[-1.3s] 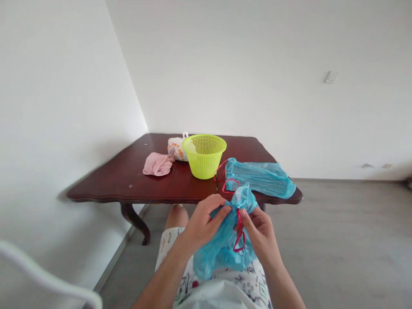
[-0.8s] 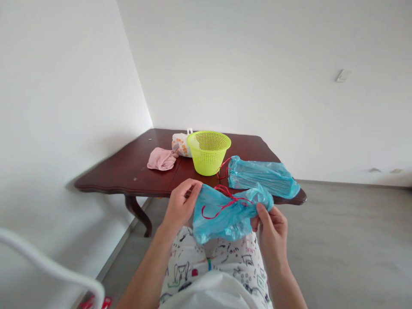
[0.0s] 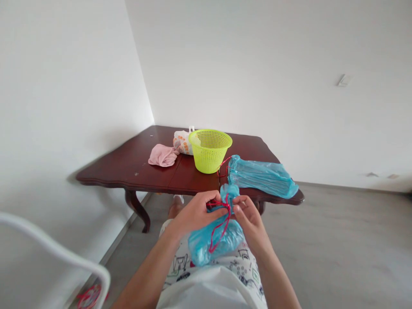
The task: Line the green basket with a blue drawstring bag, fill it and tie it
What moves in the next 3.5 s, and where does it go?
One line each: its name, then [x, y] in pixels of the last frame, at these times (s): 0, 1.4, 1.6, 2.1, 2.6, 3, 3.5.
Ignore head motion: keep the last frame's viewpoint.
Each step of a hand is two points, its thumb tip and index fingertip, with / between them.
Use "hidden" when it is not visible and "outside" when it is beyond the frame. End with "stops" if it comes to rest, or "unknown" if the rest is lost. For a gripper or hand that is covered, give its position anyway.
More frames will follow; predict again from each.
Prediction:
blue plastic bag with red drawstring: [218, 233] [227, 224] [222, 234] [221, 235] [241, 227] [227, 222] [221, 226]
left hand: [227, 210]/[218, 210] [195, 181]/[191, 178] [189, 176]/[188, 176] [188, 185]/[187, 188] [188, 196]/[197, 201] [182, 193]/[194, 179] [199, 201]/[214, 177]
right hand: [235, 204]/[234, 203] [266, 196]/[264, 194] [253, 203]/[249, 202] [265, 202]/[263, 204] [284, 202]/[281, 200] [275, 208]/[267, 213] [248, 222]/[239, 212]

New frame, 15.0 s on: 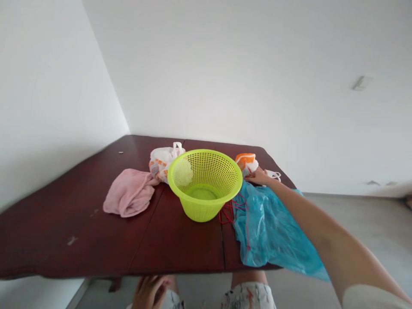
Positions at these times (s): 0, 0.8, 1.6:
left hand: [164, 284]/[168, 281] [166, 281]/[168, 283] [179, 300]/[182, 299]
right hand: [245, 177]/[247, 165] [281, 217]/[285, 205] [276, 204]/[280, 195]

